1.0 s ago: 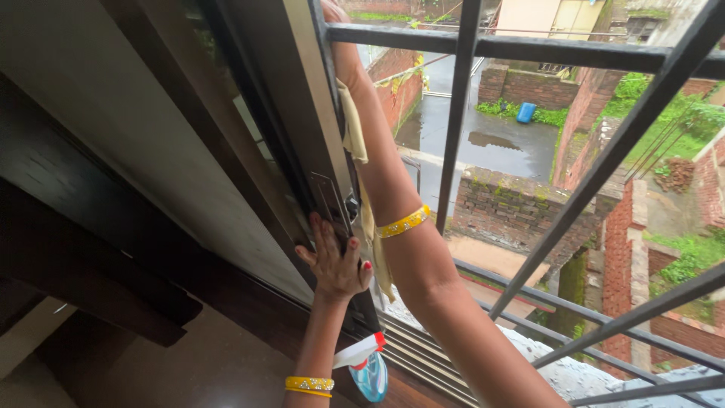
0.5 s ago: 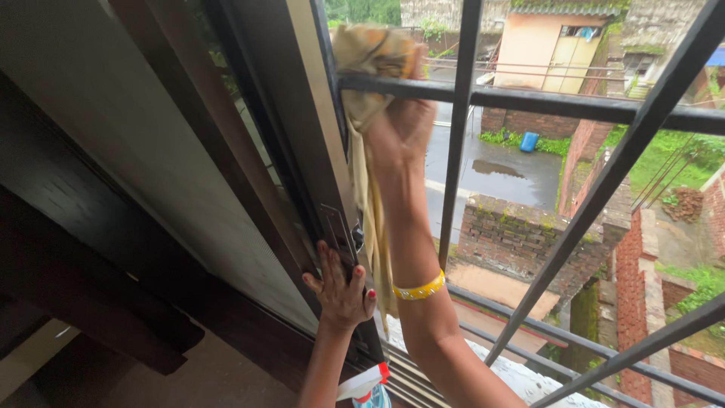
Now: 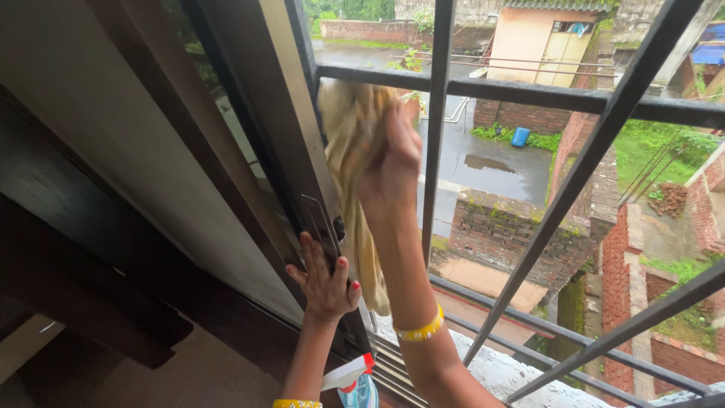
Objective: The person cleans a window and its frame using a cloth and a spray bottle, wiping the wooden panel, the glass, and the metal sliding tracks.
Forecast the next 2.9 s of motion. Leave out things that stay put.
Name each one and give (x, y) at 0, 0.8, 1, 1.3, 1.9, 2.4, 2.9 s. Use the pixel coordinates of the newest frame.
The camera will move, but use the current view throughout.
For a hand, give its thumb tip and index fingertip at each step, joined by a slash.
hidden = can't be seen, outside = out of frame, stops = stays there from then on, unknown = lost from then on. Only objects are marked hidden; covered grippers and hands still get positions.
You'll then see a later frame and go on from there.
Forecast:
yellow-beige cleaning cloth: (355, 147) (383, 242) (385, 257) (387, 248) (414, 346) outside outside
left hand: (353, 282)/(340, 257) (351, 282)/(340, 256) (352, 281)/(342, 255) (352, 282)/(342, 256) (351, 285)/(336, 260) (420, 352)/(403, 310) (471, 401)/(472, 401)
right hand: (397, 111)/(380, 100) (371, 120)/(361, 107) (405, 126)/(385, 103) (358, 113)/(361, 109) (447, 308)/(435, 292) (477, 369)/(470, 349) (501, 402)/(494, 380)

